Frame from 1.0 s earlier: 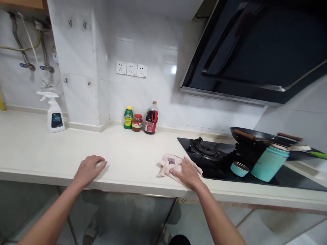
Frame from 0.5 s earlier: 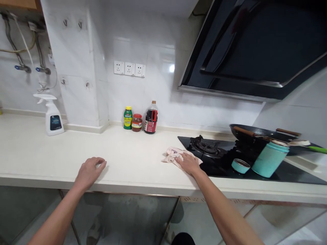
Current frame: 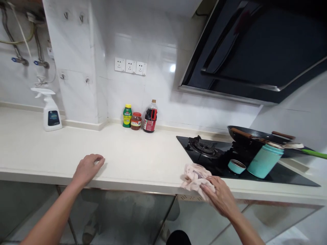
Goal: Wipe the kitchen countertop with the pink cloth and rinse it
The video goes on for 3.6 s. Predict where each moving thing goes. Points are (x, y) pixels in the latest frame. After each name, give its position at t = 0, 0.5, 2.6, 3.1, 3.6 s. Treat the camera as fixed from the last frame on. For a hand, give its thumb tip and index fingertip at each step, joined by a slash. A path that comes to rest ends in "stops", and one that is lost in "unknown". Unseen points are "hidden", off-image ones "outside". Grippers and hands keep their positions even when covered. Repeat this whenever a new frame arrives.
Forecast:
pink cloth: (197, 180) (188, 181) (160, 138) (134, 154) (166, 144)
right hand: (204, 187)/(203, 184) (191, 195)/(193, 183) (155, 137)/(156, 135) (134, 156)/(133, 151) (163, 144)/(165, 142)

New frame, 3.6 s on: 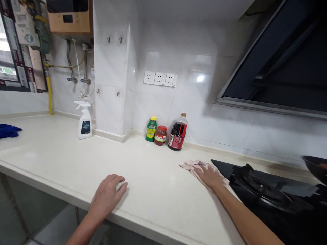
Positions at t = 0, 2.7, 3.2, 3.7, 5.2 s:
pink cloth: (200, 170) (125, 149) (113, 162) (177, 166) (140, 182)
left hand: (125, 184)/(124, 184) (89, 171)/(90, 168) (87, 170)/(87, 170) (87, 169)/(87, 170) (86, 170)/(85, 172)
right hand: (196, 169)/(197, 166) (124, 148)/(127, 144) (117, 162)/(115, 157) (174, 165)/(174, 163) (136, 182)/(142, 172)

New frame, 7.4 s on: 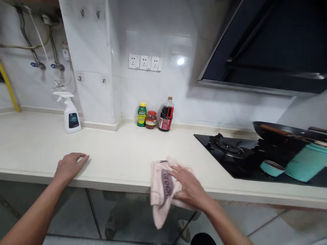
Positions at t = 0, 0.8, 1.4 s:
pink cloth: (166, 187) (183, 189) (133, 189)
left hand: (87, 156)/(86, 158) (89, 159)/(87, 159) (141, 201)/(139, 168)
right hand: (171, 196)/(167, 173) (191, 197)/(182, 182) (146, 185)/(145, 173)

